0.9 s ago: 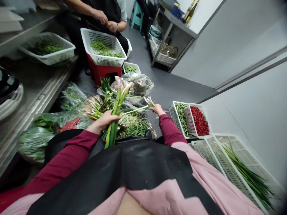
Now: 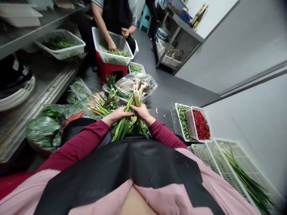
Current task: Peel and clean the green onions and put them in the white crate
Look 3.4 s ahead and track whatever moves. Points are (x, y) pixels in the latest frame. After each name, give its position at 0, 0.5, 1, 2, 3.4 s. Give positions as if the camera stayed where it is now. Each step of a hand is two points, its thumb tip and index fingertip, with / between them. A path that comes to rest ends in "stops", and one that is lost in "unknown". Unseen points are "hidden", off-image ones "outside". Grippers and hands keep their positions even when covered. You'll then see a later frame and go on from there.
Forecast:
bunch of unpeeled green onions: (125, 115) (128, 112) (126, 109) (125, 114) (119, 107)
bunch of peeled green onions: (139, 108) (144, 108) (148, 107) (141, 108) hidden
left hand: (133, 113)/(134, 110) (136, 115)/(132, 113) (131, 114)/(130, 109) (131, 114)/(132, 113) (125, 116)/(121, 114)
right hand: (131, 105)/(134, 107) (145, 102)/(144, 100) (144, 105)/(144, 105) (135, 111)/(134, 109) unknown

